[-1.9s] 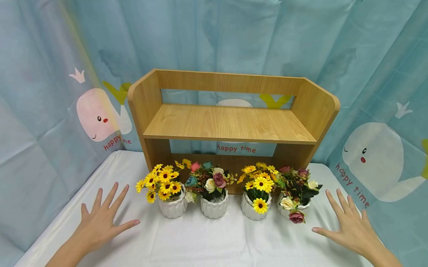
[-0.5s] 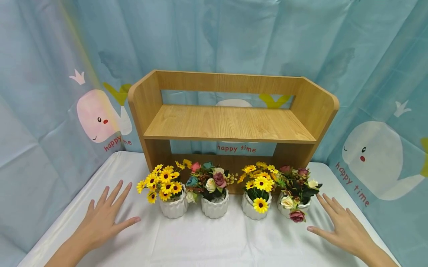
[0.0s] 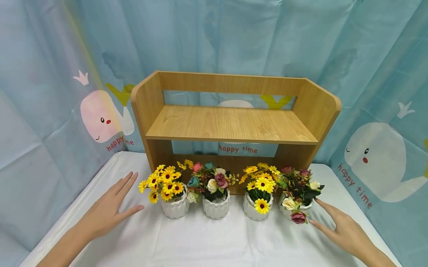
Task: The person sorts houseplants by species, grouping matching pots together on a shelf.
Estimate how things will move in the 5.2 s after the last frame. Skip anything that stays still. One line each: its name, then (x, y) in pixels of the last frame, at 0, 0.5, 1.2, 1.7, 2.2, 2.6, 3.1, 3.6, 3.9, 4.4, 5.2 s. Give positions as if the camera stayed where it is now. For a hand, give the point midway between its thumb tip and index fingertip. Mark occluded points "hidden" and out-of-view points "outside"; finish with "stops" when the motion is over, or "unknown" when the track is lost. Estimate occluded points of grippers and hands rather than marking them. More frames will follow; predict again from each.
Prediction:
white pot of mauve and cream roses: (298, 196) (298, 196) (298, 196) (298, 196) (298, 196) (298, 196) (298, 195) (297, 194) (298, 198) (299, 198) (310, 194)
left hand: (134, 191) (135, 174) (135, 156) (135, 144) (140, 135) stops
right hand: (310, 212) (310, 209) (307, 209) (307, 207) (306, 207) (304, 208) (294, 209) (294, 213) (297, 215) (298, 213) (310, 208)

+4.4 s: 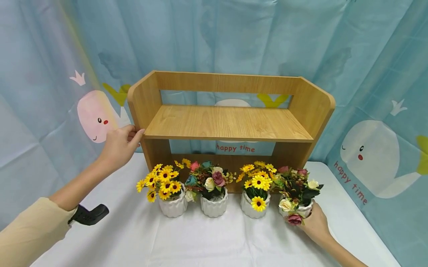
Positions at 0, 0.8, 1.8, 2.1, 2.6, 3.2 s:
white pot of mauve and cream roses: (296, 195) (307, 192) (313, 163) (311, 153) (301, 130) (280, 114)
right hand: (295, 210) (307, 205) (310, 177) (308, 171) (296, 151) (276, 133)

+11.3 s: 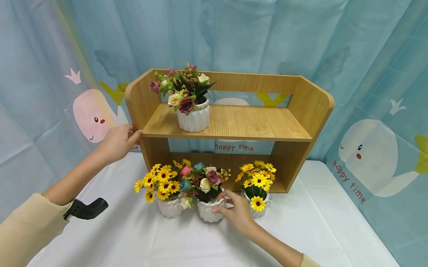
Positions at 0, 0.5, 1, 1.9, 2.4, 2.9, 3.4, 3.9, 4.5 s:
white pot of pink, blue and cream roses: (208, 192) (210, 188) (214, 185) (224, 172) (231, 161) (244, 146) (251, 125) (254, 109) (257, 98)
right hand: (210, 206) (214, 204) (219, 199) (231, 187) (240, 177) (254, 159) (261, 137) (262, 120) (262, 106)

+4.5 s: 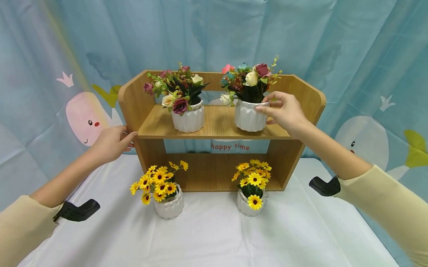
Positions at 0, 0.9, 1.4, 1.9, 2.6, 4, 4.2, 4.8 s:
right hand: (256, 106) (255, 104) (260, 107) (265, 127) (271, 161) (259, 197) (257, 197) (255, 196)

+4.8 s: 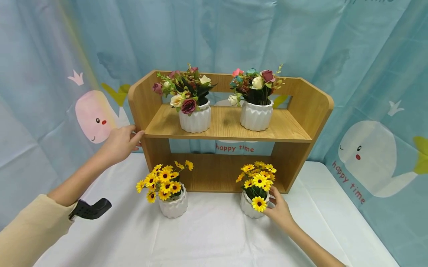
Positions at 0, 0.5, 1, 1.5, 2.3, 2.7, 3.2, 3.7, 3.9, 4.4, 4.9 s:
white pot of yellow daisies: (256, 190) (256, 190) (256, 189) (256, 189) (250, 180) (238, 174) (223, 167) (209, 163) (205, 163) stops
right hand: (259, 198) (259, 197) (253, 198) (253, 201) (249, 191) (236, 185) (220, 177) (206, 170) (202, 170) (199, 170) (202, 173)

